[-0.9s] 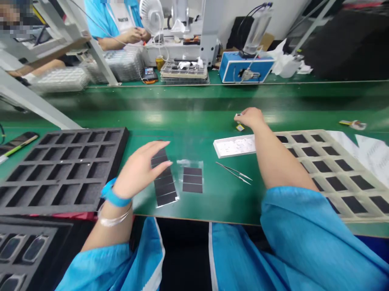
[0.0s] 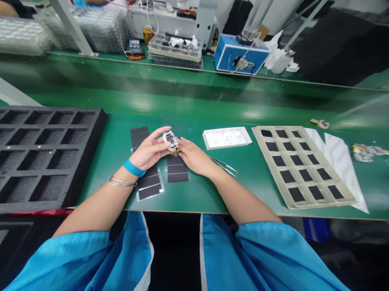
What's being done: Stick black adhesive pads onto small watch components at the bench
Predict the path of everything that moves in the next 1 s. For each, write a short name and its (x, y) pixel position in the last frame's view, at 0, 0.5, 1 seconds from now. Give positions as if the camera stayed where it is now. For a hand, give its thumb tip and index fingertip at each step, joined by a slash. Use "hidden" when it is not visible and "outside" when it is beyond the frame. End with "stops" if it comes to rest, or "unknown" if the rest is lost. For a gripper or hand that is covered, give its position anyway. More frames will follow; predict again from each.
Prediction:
left hand: (170, 143)/(170, 129) (179, 158)/(167, 132) (180, 156)/(167, 134)
right hand: (179, 152)/(172, 146) (178, 152)/(176, 152) (183, 151)/(178, 153)

